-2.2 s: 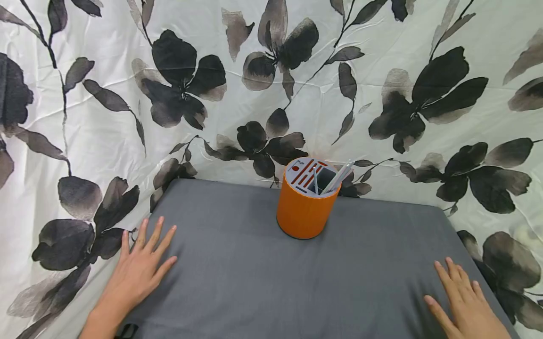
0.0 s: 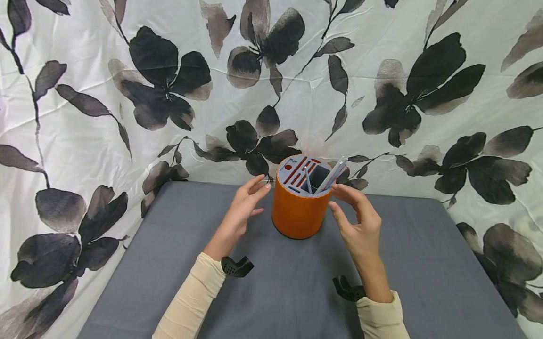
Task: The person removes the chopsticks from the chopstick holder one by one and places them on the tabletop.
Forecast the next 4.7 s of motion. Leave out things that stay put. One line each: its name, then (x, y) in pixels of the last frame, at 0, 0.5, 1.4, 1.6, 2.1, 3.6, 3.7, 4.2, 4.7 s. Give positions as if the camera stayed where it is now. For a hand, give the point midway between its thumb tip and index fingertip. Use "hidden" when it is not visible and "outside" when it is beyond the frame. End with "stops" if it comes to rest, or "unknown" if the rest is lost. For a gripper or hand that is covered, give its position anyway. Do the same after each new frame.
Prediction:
light blue chopstick: (308, 182) (308, 182) (306, 182) (310, 179) (321, 174) (357, 229) (355, 234) (348, 248) (343, 256)
left hand: (274, 180) (284, 172) stops
right hand: (339, 196) (322, 185) (314, 187) (317, 185) (328, 177) (370, 210) (367, 214) (355, 226) (347, 235)

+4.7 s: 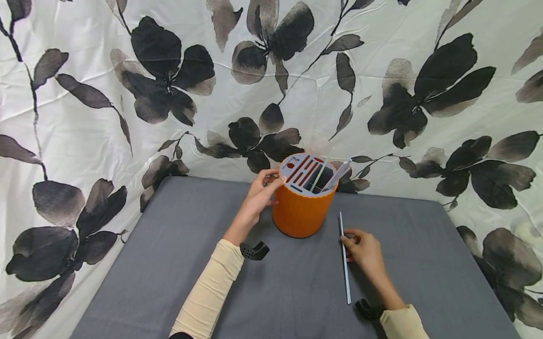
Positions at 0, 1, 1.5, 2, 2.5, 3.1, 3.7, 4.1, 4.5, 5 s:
light blue chopstick: (337, 175) (337, 175) (337, 175) (337, 175) (337, 175) (330, 181) (346, 177) (352, 182) (362, 182) (362, 198)
right hand: (349, 236) (347, 238) (346, 221) (344, 202) (337, 188) (335, 187) (348, 177) (356, 179) (365, 183) (371, 192)

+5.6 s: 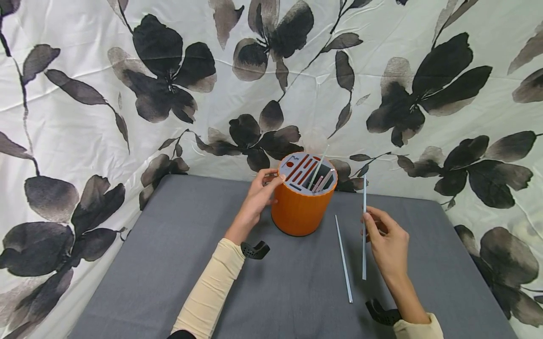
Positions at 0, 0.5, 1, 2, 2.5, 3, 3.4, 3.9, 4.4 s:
light blue chopstick: (365, 229) (364, 247) (360, 260) stops
right hand: (371, 213) (370, 228) (364, 240) (364, 237) (365, 211) (355, 192) (341, 185) (330, 189) (323, 191)

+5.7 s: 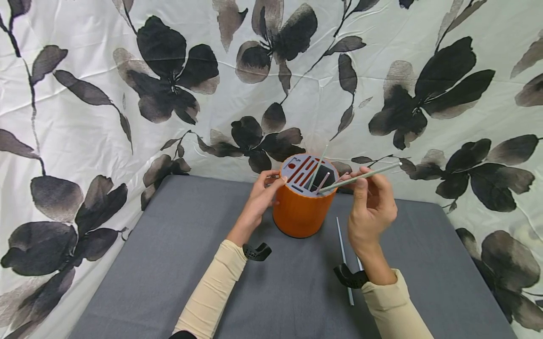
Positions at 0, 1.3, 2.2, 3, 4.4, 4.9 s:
pale green chopstick: (358, 178) (399, 210) (384, 263) (376, 271) (387, 290) (387, 290)
right hand: (368, 172) (411, 192) (386, 238) (374, 249) (371, 213) (362, 184)

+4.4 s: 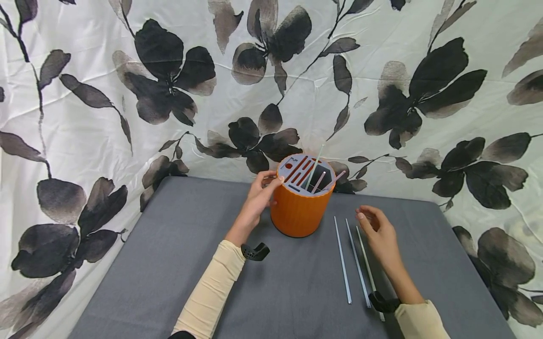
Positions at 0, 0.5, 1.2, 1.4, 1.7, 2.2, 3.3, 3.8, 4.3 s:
pale green chopstick: (315, 168) (315, 168) (315, 168) (315, 168) (314, 167) (314, 166) (364, 153) (382, 170) (384, 218)
right hand: (367, 212) (358, 183) (332, 165) (325, 162) (315, 164) (315, 165) (383, 133) (403, 141) (391, 185)

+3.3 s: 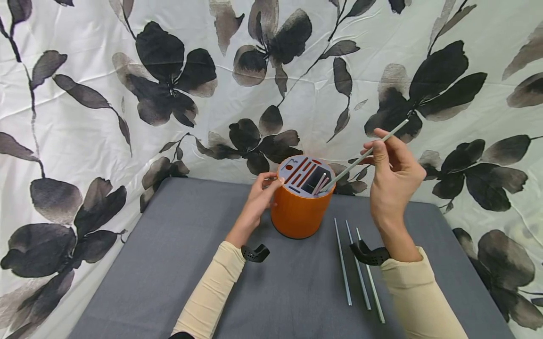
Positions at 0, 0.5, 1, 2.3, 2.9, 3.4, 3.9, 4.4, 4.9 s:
pale green chopstick: (365, 155) (382, 172) (384, 220) (388, 276) (385, 285) (385, 284) (387, 288) (387, 288) hidden
right hand: (383, 135) (403, 143) (391, 187) (388, 249) (383, 255) (384, 249) (373, 221) (348, 203) (326, 198)

